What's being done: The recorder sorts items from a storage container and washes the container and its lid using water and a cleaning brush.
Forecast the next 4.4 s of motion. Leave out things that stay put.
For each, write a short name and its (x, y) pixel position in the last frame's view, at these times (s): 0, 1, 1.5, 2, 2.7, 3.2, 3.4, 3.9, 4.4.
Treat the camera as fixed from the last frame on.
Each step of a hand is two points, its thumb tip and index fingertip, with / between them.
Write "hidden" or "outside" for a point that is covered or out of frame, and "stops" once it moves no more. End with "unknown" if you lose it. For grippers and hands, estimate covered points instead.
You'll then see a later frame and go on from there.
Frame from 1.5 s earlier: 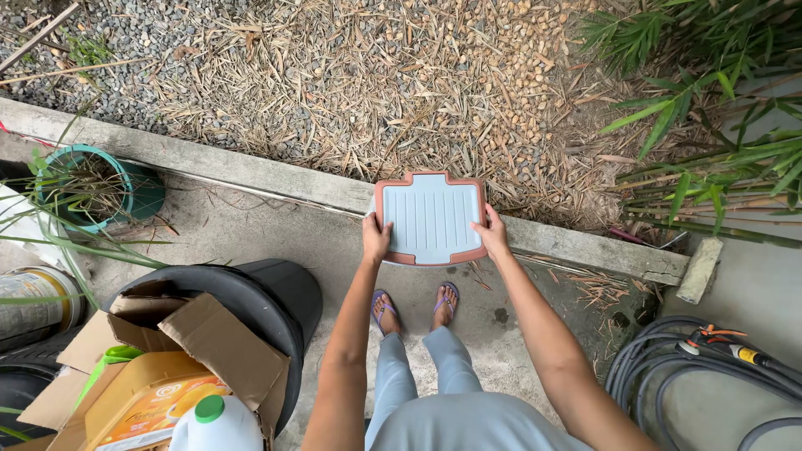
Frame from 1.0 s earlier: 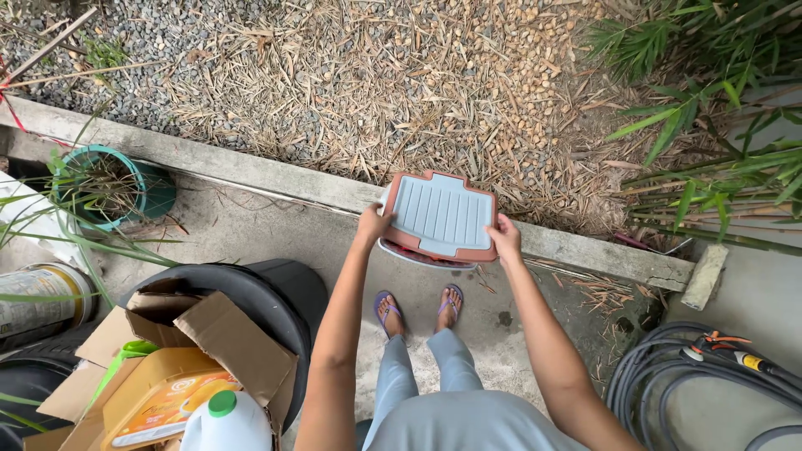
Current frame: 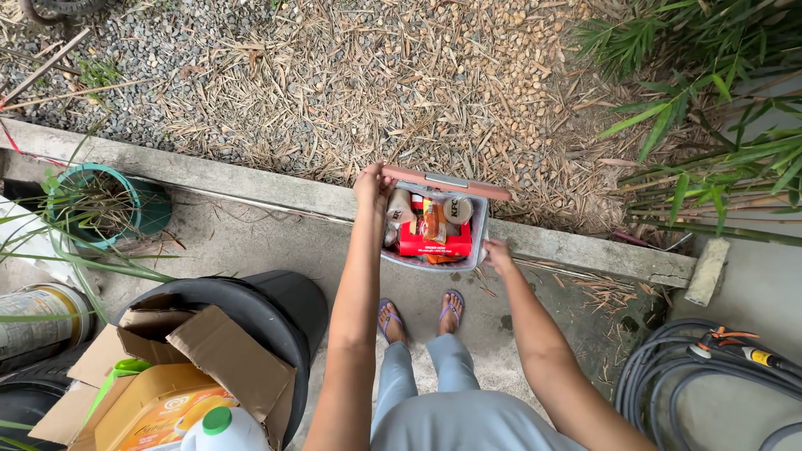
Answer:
small gray bin with pink-rimmed lid: (434, 220) (437, 205) (444, 196) (445, 195) (448, 194) (451, 198) (451, 197) (454, 196) (448, 199)
clear plastic bag of food packaging: (430, 228) (436, 215) (443, 205) (441, 208) (443, 203) (441, 210) (441, 210) (439, 207) (436, 213)
left hand: (379, 163)/(381, 162) (400, 154)/(389, 143) (406, 149)/(398, 136) (407, 156)/(401, 144) (417, 160)/(406, 148) (388, 182)/(376, 174) (393, 207)/(393, 205) (391, 214)/(390, 217) (403, 194)/(405, 197)
right hand: (483, 242)/(486, 237) (490, 247)/(489, 250) (490, 222)/(493, 218) (496, 186)/(499, 176) (477, 195)/(483, 163) (463, 173)/(470, 157) (460, 172)/(468, 156) (461, 171)/(470, 156) (455, 177)/(463, 163)

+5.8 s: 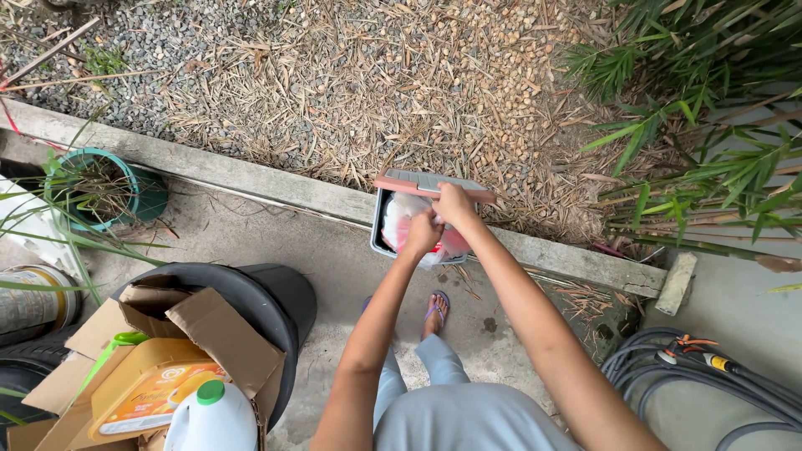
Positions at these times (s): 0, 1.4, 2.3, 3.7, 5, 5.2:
small gray bin with pink-rimmed lid: (426, 217) (451, 241) (470, 228) (456, 212) (471, 210) (462, 203)
clear plastic bag of food packaging: (409, 225) (353, 275) (369, 279) (385, 278) (380, 281) (380, 283)
left hand: (441, 221)/(437, 210) (338, 248)/(342, 240) (344, 261)/(346, 255) (363, 272)/(361, 267) (368, 278)/(364, 275) (370, 278)/(365, 279)
right hand: (437, 201)/(439, 183) (495, 207)/(498, 199) (505, 190)/(506, 185) (467, 251)/(456, 207) (503, 229)/(511, 236) (498, 218)/(509, 219)

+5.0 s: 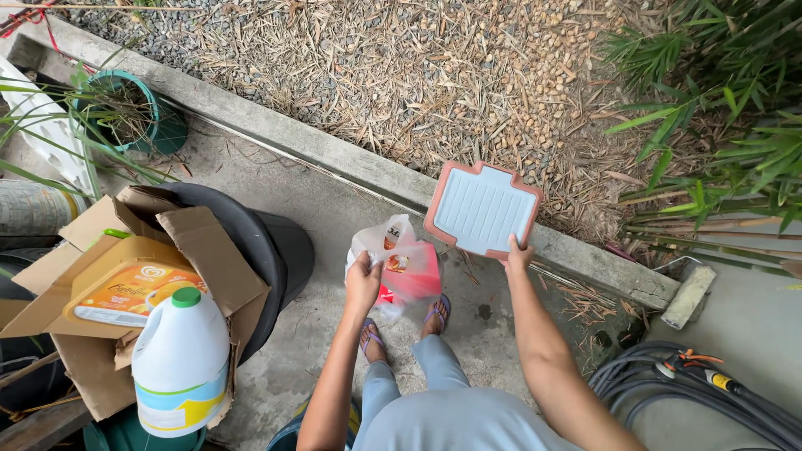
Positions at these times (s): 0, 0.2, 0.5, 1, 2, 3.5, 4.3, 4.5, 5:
small gray bin with pink-rimmed lid: (482, 210) (475, 203) (484, 198) (478, 194) (495, 226) stops
clear plastic bag of food packaging: (396, 262) (395, 264) (396, 261) (392, 261) (413, 296) (399, 310) (408, 302) (414, 298) (410, 294)
left hand: (380, 262)/(375, 259) (381, 263)/(376, 264) (383, 260)/(377, 262) (380, 260)/(375, 261) (392, 280)/(397, 270) (363, 279)/(369, 276) (402, 270)/(399, 265) (397, 272)/(387, 265) (384, 271)/(381, 260)
right hand: (513, 232)/(520, 240) (510, 220)/(520, 223) (512, 226)/(519, 230) (494, 233)/(526, 218) (410, 243)/(397, 230) (381, 271)/(367, 266) (387, 258)/(395, 256) (389, 251)/(399, 247) (401, 253)/(407, 257)

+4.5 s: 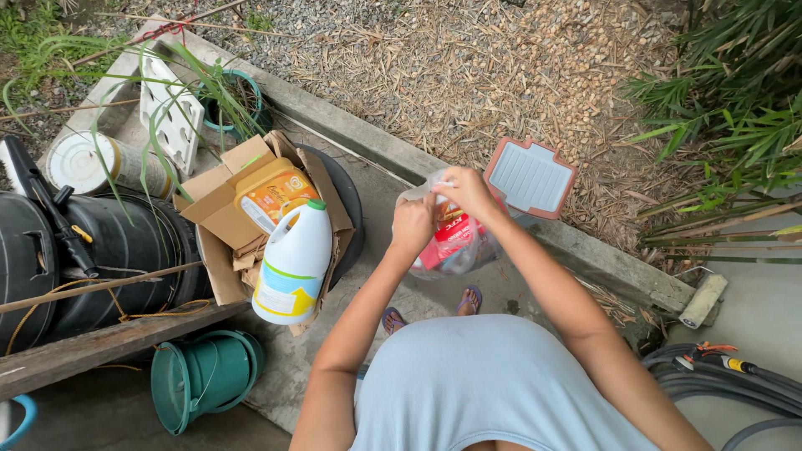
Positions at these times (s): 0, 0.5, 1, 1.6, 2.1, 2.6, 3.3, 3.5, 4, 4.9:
clear plastic bag of food packaging: (451, 234) (448, 232) (429, 240) (434, 228) (450, 228) (447, 252) (445, 231) (455, 232) (457, 223) (451, 217)
left hand: (439, 210)/(431, 202) (429, 203)/(428, 193) (430, 199)/(434, 201) (424, 193)/(425, 187) (427, 188)/(427, 186) (429, 198)/(437, 198) (420, 189)/(424, 185) (421, 173)/(428, 174) (422, 212)/(431, 200) (466, 203)/(464, 203)
right hand: (434, 188)/(443, 188) (443, 197)/(447, 204) (435, 216)/(451, 201) (450, 194)/(451, 204) (453, 202)/(455, 207) (457, 213)/(457, 219) (463, 212)/(470, 219) (462, 194)/(468, 204) (495, 230)/(512, 233) (468, 211)/(459, 195)

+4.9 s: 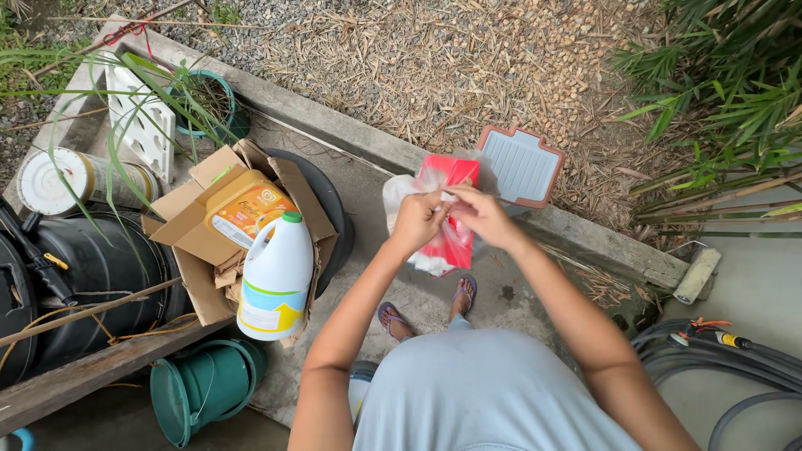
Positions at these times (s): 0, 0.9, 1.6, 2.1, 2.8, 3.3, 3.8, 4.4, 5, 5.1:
clear plastic bag of food packaging: (436, 215) (443, 238) (442, 235) (454, 215) (444, 215) (438, 222) (430, 218) (426, 234) (407, 284) (409, 306)
left hand: (450, 201)/(448, 201) (424, 224)/(422, 219) (463, 200)/(450, 168) (448, 219)/(446, 207) (437, 221)/(443, 209) (430, 213)/(437, 213) (429, 221)/(436, 217) (412, 230)/(414, 231) (399, 292)/(409, 300) (396, 300)/(403, 312)
right hand: (453, 209)/(443, 193) (458, 236)/(456, 235) (446, 221)/(439, 213) (448, 202)/(456, 201) (452, 219)/(448, 210) (445, 207)/(447, 202) (438, 225)/(441, 219) (438, 243)/(439, 239) (427, 293)/(431, 289) (417, 294)/(423, 290)

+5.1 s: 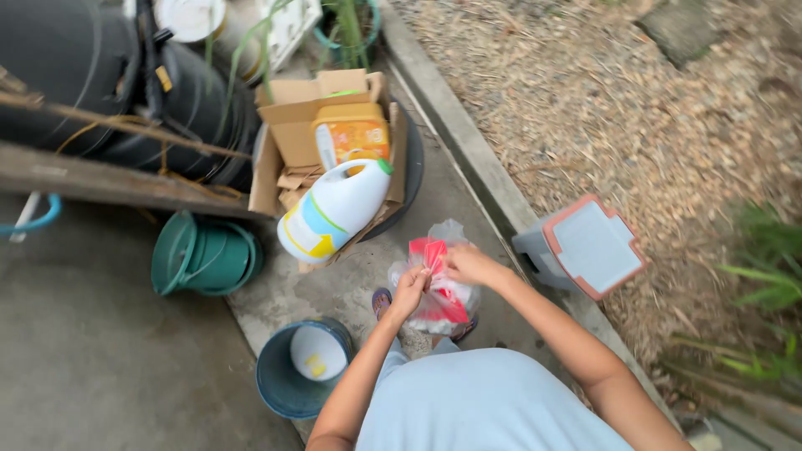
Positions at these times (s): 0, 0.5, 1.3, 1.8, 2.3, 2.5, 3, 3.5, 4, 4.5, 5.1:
clear plastic bag of food packaging: (436, 281) (381, 283) (350, 268) (372, 263) (411, 243) (427, 228) (439, 198) (442, 193) (442, 202) (418, 265) (393, 286)
white jug with green cap: (333, 209) (333, 209) (355, 184) (378, 161) (482, 188) (493, 173) (499, 160) (497, 166) (501, 161) (503, 183) (503, 183)
open cardboard box of packaging: (330, 153) (330, 153) (330, 153) (330, 153) (330, 153) (330, 153) (330, 153) (330, 153) (330, 153) (330, 153) (327, 172)
left hand: (427, 270)/(428, 283) (382, 283)/(387, 295) (348, 249)/(351, 260) (374, 251)/(374, 262) (404, 237)/(401, 247) (419, 226)/(419, 236) (436, 201)/(435, 210) (441, 200)/(442, 204) (440, 216)/(438, 223) (422, 268)/(422, 273) (383, 290)/(387, 299)
right hand: (449, 274)/(456, 273) (357, 215)/(356, 212) (391, 144)/(392, 138) (431, 142)/(427, 127) (496, 186)/(497, 173) (501, 179)/(496, 176) (498, 174)/(499, 172) (493, 182)/(494, 174) (479, 185)/(480, 163) (374, 219)/(394, 205) (403, 199)/(404, 189)

